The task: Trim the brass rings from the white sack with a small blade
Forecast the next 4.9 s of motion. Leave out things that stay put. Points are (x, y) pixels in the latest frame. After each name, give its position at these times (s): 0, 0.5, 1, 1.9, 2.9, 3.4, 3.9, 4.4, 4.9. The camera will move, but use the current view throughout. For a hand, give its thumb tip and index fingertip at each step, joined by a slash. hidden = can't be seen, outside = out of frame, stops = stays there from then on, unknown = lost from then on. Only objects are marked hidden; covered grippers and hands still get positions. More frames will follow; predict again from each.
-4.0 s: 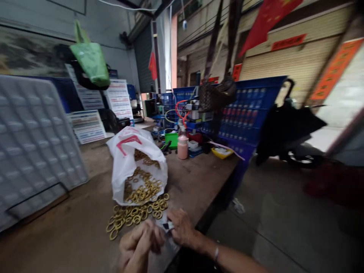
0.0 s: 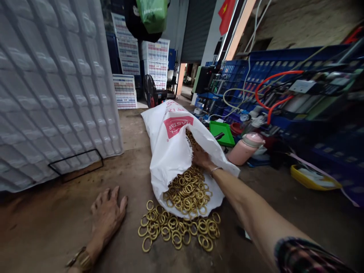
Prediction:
white sack with red logo: (182, 155) (182, 155) (182, 155) (182, 155) (182, 155) (181, 153) (177, 144) (175, 139) (175, 139)
heap of brass rings: (181, 220) (183, 223) (182, 241) hidden (176, 238) stops
left hand: (123, 197)/(117, 188) (124, 197)/(117, 188) (124, 197)/(117, 188) (124, 197)/(117, 188) (124, 196)/(117, 188) (126, 186)/(118, 179) (161, 169)/(154, 159) (157, 157)/(156, 149) (156, 157)/(154, 150)
right hand: (191, 152)/(191, 148) (169, 185)/(171, 182) (166, 201)/(164, 195) unknown

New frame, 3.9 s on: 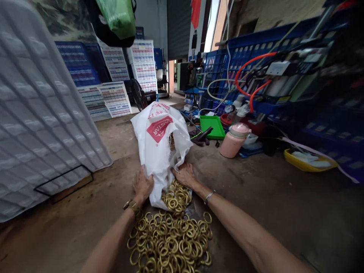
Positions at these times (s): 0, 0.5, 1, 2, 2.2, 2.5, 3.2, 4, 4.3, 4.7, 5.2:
white sack with red logo: (163, 148) (161, 142) (161, 143) (168, 159) stops
small blade with pale handle: (250, 237) (250, 237) (250, 237) (250, 237) (250, 237) (250, 237) (250, 237) (245, 245) (239, 247) (203, 265) (204, 258)
heap of brass rings: (171, 243) (171, 243) (171, 243) (171, 243) (167, 241) (161, 236) (135, 236) (142, 262) stops
left hand: (151, 175)/(143, 166) (147, 163)/(145, 155) (145, 163)/(143, 156) outside/(124, 249) outside/(145, 263) outside/(164, 251) (134, 260)/(130, 236) (116, 264)/(115, 249) outside outside outside
right hand: (172, 170)/(177, 163) (164, 161)/(168, 160) (164, 162)/(167, 156) (195, 203)/(205, 183) (191, 230)/(195, 203) (181, 237)/(184, 214) (149, 257)/(152, 227) (254, 242)/(235, 227) (248, 248)/(236, 234) (212, 272)/(206, 256) (214, 265)/(209, 258)

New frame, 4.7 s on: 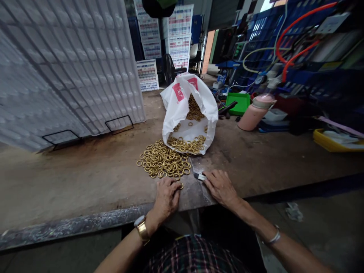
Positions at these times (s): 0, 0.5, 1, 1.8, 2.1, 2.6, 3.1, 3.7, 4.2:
small blade with pale handle: (200, 177) (201, 172) (203, 176) (182, 184) (181, 183) (185, 183) (176, 191) (183, 179) (178, 177)
brass ring: (180, 185) (178, 185) (172, 183) (172, 186) (173, 185) (172, 189) (170, 187) (177, 195) (166, 193)
left hand: (178, 190)/(183, 187) (178, 188)/(179, 189) (172, 180)/(171, 184) (172, 189)/(173, 190) (174, 189)/(174, 189) (173, 189)/(174, 194) (173, 190)/(173, 194) (178, 197)/(178, 204) (165, 190)/(165, 187)
right hand: (205, 180)/(203, 175) (207, 176)/(205, 174) (197, 176)/(196, 173) (173, 184)/(173, 190) (173, 182)/(176, 190) (178, 182)/(176, 183) (181, 195)/(175, 191) (189, 184)/(184, 179) (183, 181)/(179, 176)

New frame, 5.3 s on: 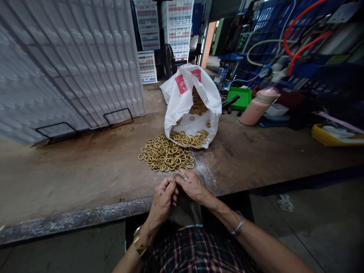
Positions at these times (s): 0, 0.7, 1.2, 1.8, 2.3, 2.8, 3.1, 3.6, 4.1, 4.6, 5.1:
small blade with pale handle: (183, 176) (178, 182) (177, 183) (186, 170) (188, 170) (190, 172) (186, 174) (184, 173) (180, 180) (181, 176) (183, 174)
brass ring: (174, 180) (172, 179) (172, 179) (169, 184) (169, 191) hidden hidden hidden hidden hidden (169, 197)
brass ring: hidden hidden hidden hidden hidden (180, 175) (176, 177) (175, 180) stops
left hand: (175, 180)/(177, 187) (174, 180)/(173, 186) (173, 180)/(173, 185) (169, 179)/(171, 185) (170, 181)/(169, 185) (177, 172)/(177, 171) (177, 176)/(179, 179) (176, 178)/(177, 184) (175, 178)/(174, 183) (179, 182)/(177, 188) (171, 178)/(173, 185)
right hand: (175, 175)/(179, 182) (183, 185)/(176, 182) (184, 187)/(177, 182) (187, 172)/(185, 167) (189, 171)/(187, 168) (183, 172)/(184, 175) (178, 174)/(179, 175) (178, 173)/(179, 180) (185, 185)/(176, 177) (186, 182)/(181, 178) (175, 178)/(176, 189)

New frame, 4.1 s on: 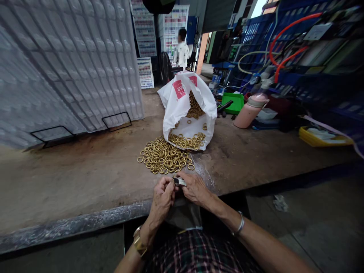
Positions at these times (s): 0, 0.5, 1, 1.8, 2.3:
right hand: (185, 186)/(176, 179) (186, 183)/(181, 179) (175, 179)/(176, 190) (173, 176)/(178, 189) (173, 178)/(173, 182)

